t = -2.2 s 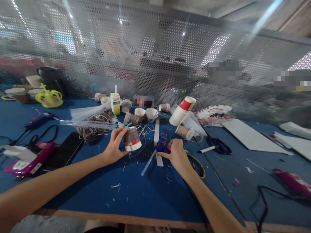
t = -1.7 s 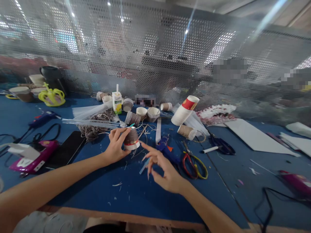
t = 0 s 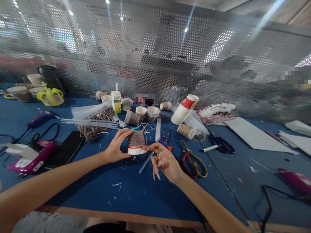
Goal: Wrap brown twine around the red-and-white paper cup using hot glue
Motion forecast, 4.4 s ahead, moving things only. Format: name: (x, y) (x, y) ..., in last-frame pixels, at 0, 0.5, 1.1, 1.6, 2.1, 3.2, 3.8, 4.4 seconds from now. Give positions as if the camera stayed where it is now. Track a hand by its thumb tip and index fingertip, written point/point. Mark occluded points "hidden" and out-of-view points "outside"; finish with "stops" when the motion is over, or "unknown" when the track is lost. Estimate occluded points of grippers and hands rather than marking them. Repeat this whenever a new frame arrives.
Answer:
twine-wrapped red-and-white paper cup: (137, 142) (137, 144) (137, 144) (136, 145) (140, 151) (137, 141) stops
left hand: (132, 150)/(134, 130) (132, 152)/(133, 130) (134, 154)/(133, 129) (133, 158)/(132, 129) (134, 169)/(138, 133) (132, 150)/(133, 130) (132, 150)/(134, 131) (132, 153)/(134, 131)
right hand: (160, 164)/(152, 150) (163, 155)/(162, 144) (156, 168)/(148, 162) (148, 167)/(151, 156) (144, 163)/(155, 157) (153, 159)/(158, 157) (153, 158)/(156, 158) (145, 167)/(148, 165)

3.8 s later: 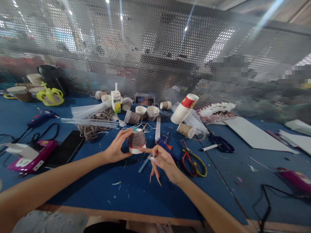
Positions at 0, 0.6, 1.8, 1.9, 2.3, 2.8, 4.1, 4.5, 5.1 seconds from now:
twine-wrapped red-and-white paper cup: (137, 141) (138, 142) (132, 135) (132, 135) (131, 133) (133, 135) (133, 140) (133, 139) (132, 138)
blue hot glue gun: (165, 144) (165, 144) (165, 144) (163, 144) (164, 146) (173, 137) hidden (157, 153) (161, 149)
left hand: (132, 150)/(134, 131) (132, 153)/(134, 130) (126, 143)/(124, 124) (126, 143)/(125, 124) (128, 141)/(123, 124) (131, 145)/(127, 126) (131, 150)/(134, 130) (130, 148)/(133, 129) (128, 146)/(132, 127)
right hand: (153, 157)/(155, 157) (145, 166)/(148, 165) (163, 144)/(167, 144) (163, 145)/(171, 140) (165, 149)/(169, 144) (161, 141)/(165, 146) unknown

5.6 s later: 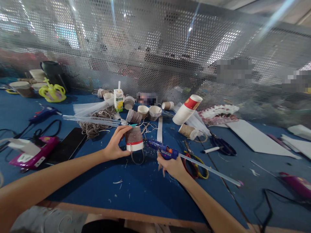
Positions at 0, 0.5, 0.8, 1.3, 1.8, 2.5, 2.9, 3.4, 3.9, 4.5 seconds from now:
twine-wrapped red-and-white paper cup: (134, 138) (133, 136) (132, 138) (133, 138) (134, 139) (136, 143) (137, 144) (140, 146) (138, 146) (141, 153)
blue hot glue gun: (163, 150) (170, 142) (170, 147) stops
left hand: (133, 149)/(132, 127) (130, 145)/(132, 126) (131, 145)/(134, 127) (132, 145)/(135, 127) (132, 147)/(135, 129) (132, 153)/(137, 132) (134, 156)/(134, 131) (135, 158)/(138, 133) (132, 157)/(135, 133) (134, 163)/(139, 138)
right hand: (157, 157)/(158, 162) (163, 145)/(173, 144) (158, 154)/(156, 141) (148, 165)/(141, 158) (160, 146)/(160, 145) (156, 151)/(152, 153) (159, 145)/(161, 142) (146, 168)/(151, 167) (161, 152)/(160, 162) (143, 169)/(152, 142)

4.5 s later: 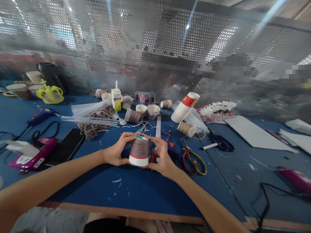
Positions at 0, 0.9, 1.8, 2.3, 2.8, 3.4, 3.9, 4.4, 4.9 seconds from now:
twine-wrapped red-and-white paper cup: (139, 151) (140, 142) (140, 148) (133, 132) (120, 125) (130, 132) (130, 134) (112, 122) (110, 113)
blue hot glue gun: (169, 144) (169, 144) (169, 144) (169, 144) (169, 144) (164, 143) (181, 133) (199, 129) (190, 128)
left hand: (133, 162)/(137, 137) (134, 150)/(136, 130) (136, 159)/(138, 134) (133, 142)/(125, 124) (125, 137)/(109, 118) (132, 144)/(123, 122) (131, 147)/(126, 124) (108, 125)/(104, 118) (111, 119)/(102, 107)
right hand: (142, 167)/(150, 140) (144, 166)/(150, 166) (144, 158)/(154, 149) (155, 149)/(159, 157) (176, 137)/(181, 139) (167, 148)/(170, 143) (168, 134)/(171, 136) (185, 125)/(192, 129) (180, 127)/(177, 133)

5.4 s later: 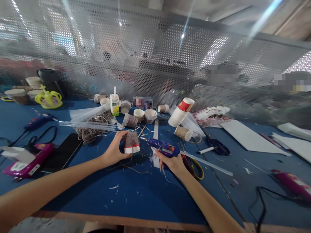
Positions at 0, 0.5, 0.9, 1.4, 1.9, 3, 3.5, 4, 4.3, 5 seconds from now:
blue hot glue gun: (163, 148) (157, 152) (154, 153) (153, 154) (152, 154) (155, 154) (158, 153) (160, 152) (158, 149) (162, 145)
right hand: (153, 151)/(159, 158) (151, 155)/(157, 163) (148, 157)/(154, 162) (147, 158)/(151, 161) (147, 159)/(151, 163) (149, 158)/(155, 162) (149, 155)/(154, 157) (158, 148)/(156, 154) (151, 151)/(154, 156) (158, 149)/(168, 142)

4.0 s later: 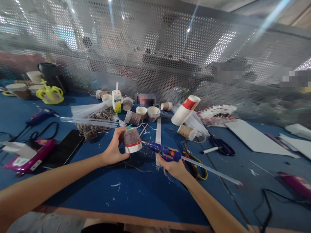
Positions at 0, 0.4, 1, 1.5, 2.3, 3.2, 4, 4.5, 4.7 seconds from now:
blue hot glue gun: (164, 151) (162, 149) (166, 145) stops
left hand: (130, 152)/(127, 131) (132, 153)/(127, 131) (129, 149)/(132, 127) (130, 151)/(133, 128) (129, 147)/(130, 127) (132, 151)/(131, 131) stops
right hand: (161, 147)/(158, 152) (153, 150)/(156, 155) (160, 147)/(171, 141) (150, 173)/(141, 165) (154, 159)/(151, 160) (147, 169)/(148, 161) (156, 156)/(155, 155) (156, 153)/(154, 155) (159, 152)/(158, 153)

